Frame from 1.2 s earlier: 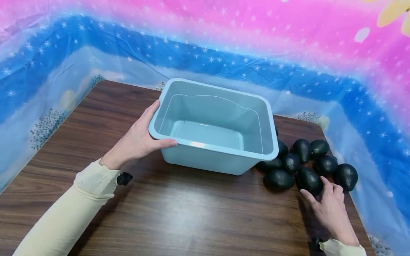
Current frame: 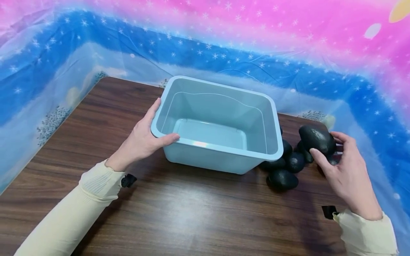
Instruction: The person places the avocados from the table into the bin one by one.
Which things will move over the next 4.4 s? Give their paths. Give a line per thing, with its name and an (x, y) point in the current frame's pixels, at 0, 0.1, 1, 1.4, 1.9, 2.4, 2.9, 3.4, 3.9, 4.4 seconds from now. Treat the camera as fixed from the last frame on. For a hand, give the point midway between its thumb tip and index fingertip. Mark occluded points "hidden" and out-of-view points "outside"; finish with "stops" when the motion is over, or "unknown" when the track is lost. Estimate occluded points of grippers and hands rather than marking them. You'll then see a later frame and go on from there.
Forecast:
dark green avocado: (316, 140) (313, 133) (265, 127) (260, 129) (255, 132) (252, 135) (224, 145) stops
right hand: (314, 140) (309, 134) (263, 127) (256, 128) (250, 132) (248, 133) (253, 132) (277, 125) (300, 124) (288, 137)

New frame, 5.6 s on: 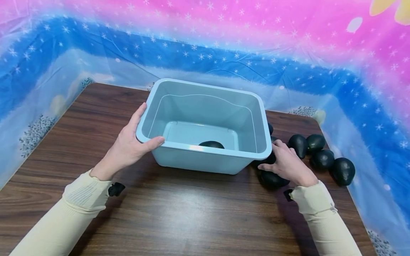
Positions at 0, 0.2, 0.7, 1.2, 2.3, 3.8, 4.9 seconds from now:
dark green avocado: (264, 162) (264, 162) (264, 161) (273, 153) (292, 129) (257, 130) (251, 138)
right hand: (252, 154) (252, 155) (251, 155) (258, 150) (284, 126) (250, 128) (242, 134)

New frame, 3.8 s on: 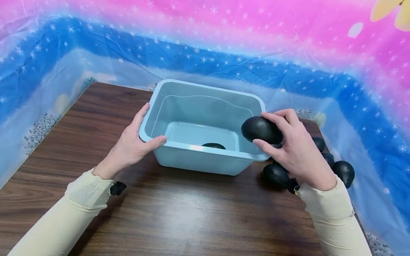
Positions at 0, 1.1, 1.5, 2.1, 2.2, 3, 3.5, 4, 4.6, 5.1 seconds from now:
dark green avocado: (262, 131) (256, 139) (237, 147) stops
right hand: (252, 130) (245, 135) (250, 133) (259, 131) (260, 131) (277, 129) (274, 139) (274, 150) (274, 154) (274, 155)

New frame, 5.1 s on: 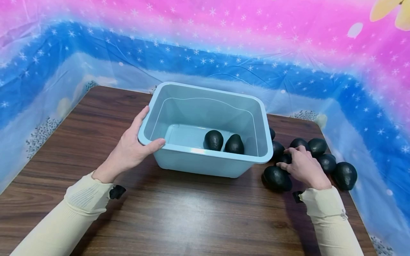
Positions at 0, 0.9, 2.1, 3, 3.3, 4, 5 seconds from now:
dark green avocado: (286, 161) (289, 160) (298, 138) (291, 125) (279, 126) (267, 128) (229, 150)
right hand: (274, 156) (276, 164) (287, 130) (280, 120) (268, 122) (256, 126) (252, 129)

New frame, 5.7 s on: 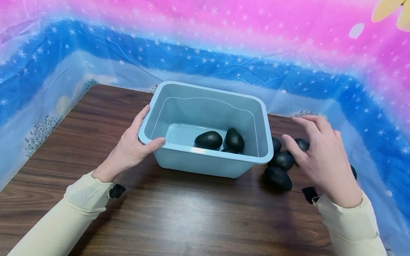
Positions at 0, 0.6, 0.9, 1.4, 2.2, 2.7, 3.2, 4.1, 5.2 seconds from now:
dark green avocado: (277, 179) (277, 179) (277, 179) (277, 179) (275, 178) (282, 171) (295, 158) (302, 138) (261, 131)
right hand: (280, 129) (278, 153) (272, 162) (268, 168) (266, 173) (272, 167) (283, 153) (293, 135) (253, 130)

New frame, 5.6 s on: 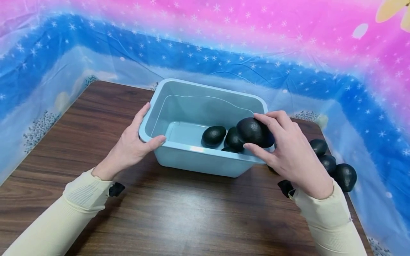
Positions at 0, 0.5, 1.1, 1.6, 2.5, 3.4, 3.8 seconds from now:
dark green avocado: (255, 133) (240, 141) (188, 130) stops
right hand: (244, 132) (243, 130) (258, 130) (283, 127) (279, 150) (273, 158) (272, 160)

